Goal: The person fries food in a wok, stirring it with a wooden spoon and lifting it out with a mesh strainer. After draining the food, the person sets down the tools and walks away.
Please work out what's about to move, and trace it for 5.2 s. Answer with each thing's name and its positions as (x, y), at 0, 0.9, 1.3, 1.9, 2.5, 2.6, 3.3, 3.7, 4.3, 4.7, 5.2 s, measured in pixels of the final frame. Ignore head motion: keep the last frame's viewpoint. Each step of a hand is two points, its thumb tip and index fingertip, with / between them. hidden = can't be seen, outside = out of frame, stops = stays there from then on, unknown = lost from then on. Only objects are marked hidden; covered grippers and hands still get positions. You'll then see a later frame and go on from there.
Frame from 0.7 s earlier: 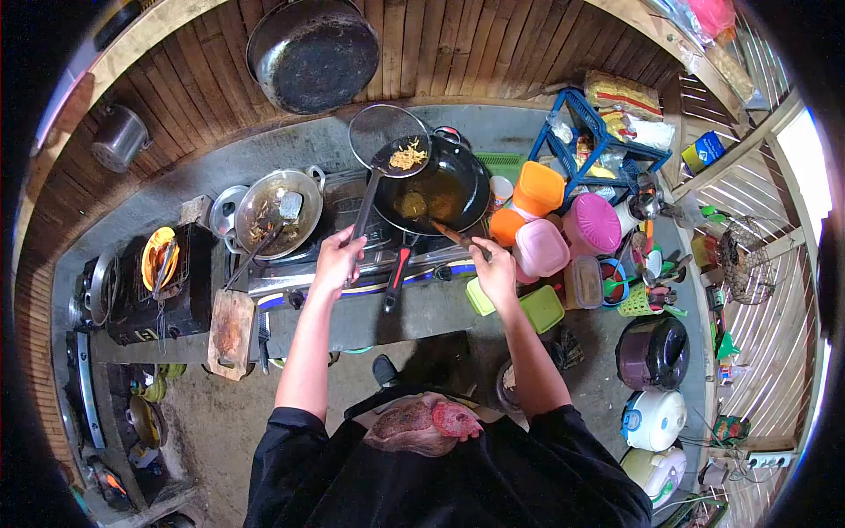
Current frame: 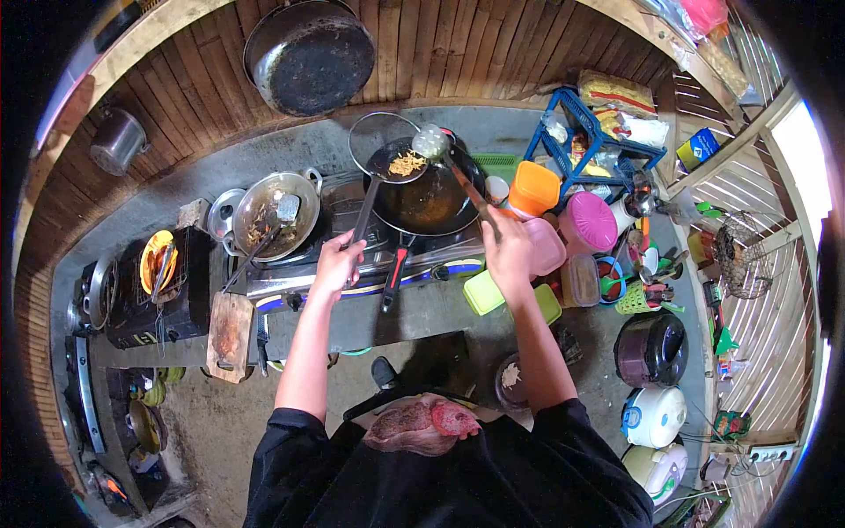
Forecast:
long-handled mesh strainer: (382, 164) (384, 155) (401, 152) (432, 172) stops
wooden-handled ladle spoon: (461, 177) (482, 188) (455, 206) (456, 206) (455, 208) (455, 208) (455, 210) stops
left hand: (364, 243)/(362, 230) (365, 237)/(365, 224) (388, 236)/(388, 228) (417, 247)/(418, 241) (410, 245)/(404, 236) (408, 247)/(397, 233) (391, 254)/(382, 242) (388, 257)/(379, 245) (348, 285)/(341, 272) (348, 379)/(346, 378) (334, 395)/(335, 391)
right hand: (489, 224)/(493, 207) (503, 238)/(512, 221) (479, 249)/(482, 228) (486, 245)/(488, 225) (483, 245)/(490, 228) (483, 246)/(490, 228) (480, 249)/(490, 228) (480, 252)/(492, 229) (500, 285)/(509, 271) (455, 369)/(456, 362) (436, 431)/(441, 425)

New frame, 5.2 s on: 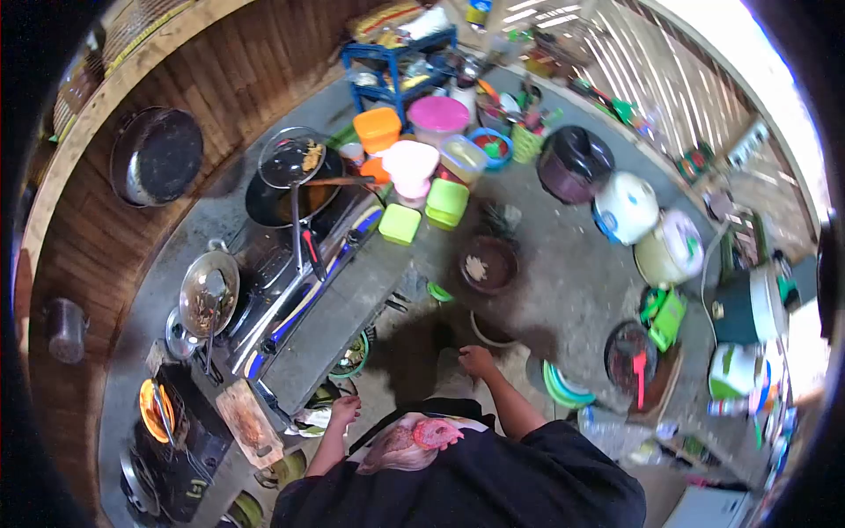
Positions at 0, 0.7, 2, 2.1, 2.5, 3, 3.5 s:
left hand: (359, 401)/(359, 398) (393, 445)/(394, 442) (583, 515)/(580, 513) (596, 514)/(593, 512) (609, 519)/(605, 518) outside/(641, 527) (682, 516)/(680, 514)
right hand: (459, 360)/(459, 353) (496, 511)/(499, 508) outside outside outside outside outside

